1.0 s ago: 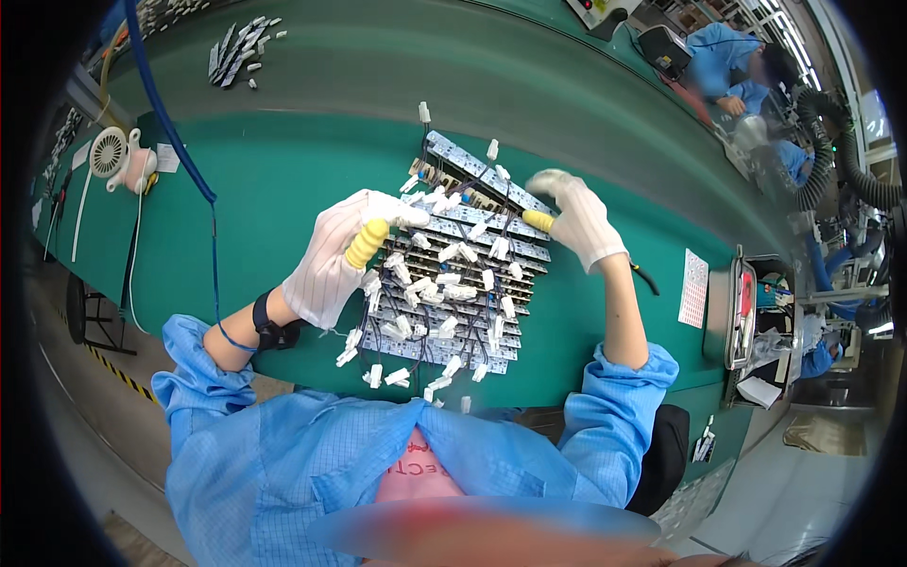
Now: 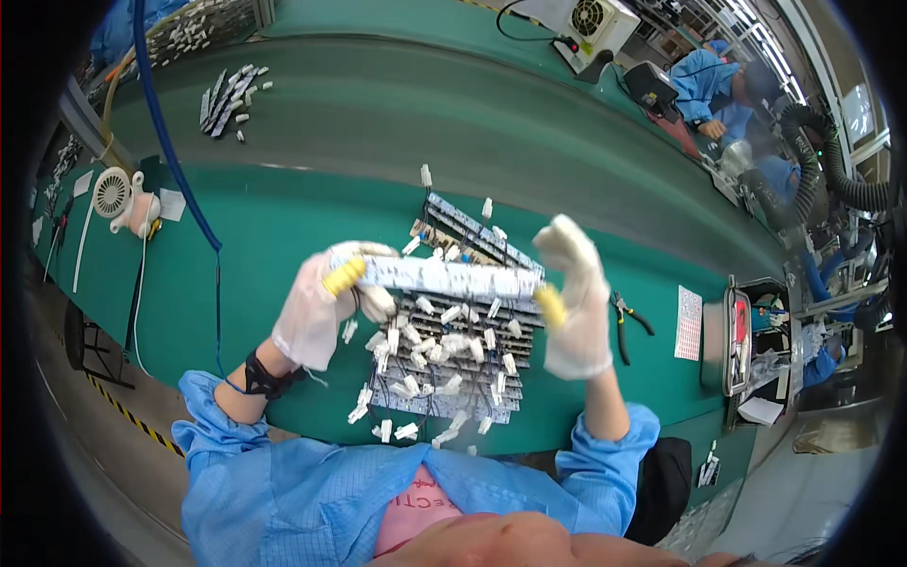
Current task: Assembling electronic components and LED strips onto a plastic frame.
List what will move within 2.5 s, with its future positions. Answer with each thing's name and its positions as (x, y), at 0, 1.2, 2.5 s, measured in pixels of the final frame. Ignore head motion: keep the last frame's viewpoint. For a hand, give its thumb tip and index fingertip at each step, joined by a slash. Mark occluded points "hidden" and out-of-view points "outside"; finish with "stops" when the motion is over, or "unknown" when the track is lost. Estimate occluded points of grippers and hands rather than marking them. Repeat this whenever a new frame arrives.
white LED strip board with wired connectors: (446, 278) (411, 228) (444, 289)
left hand: (361, 253)/(389, 253) (306, 221)/(344, 217) (374, 308)/(380, 257)
right hand: (528, 281)/(553, 225) (521, 256)/(497, 234) (554, 294)/(550, 269)

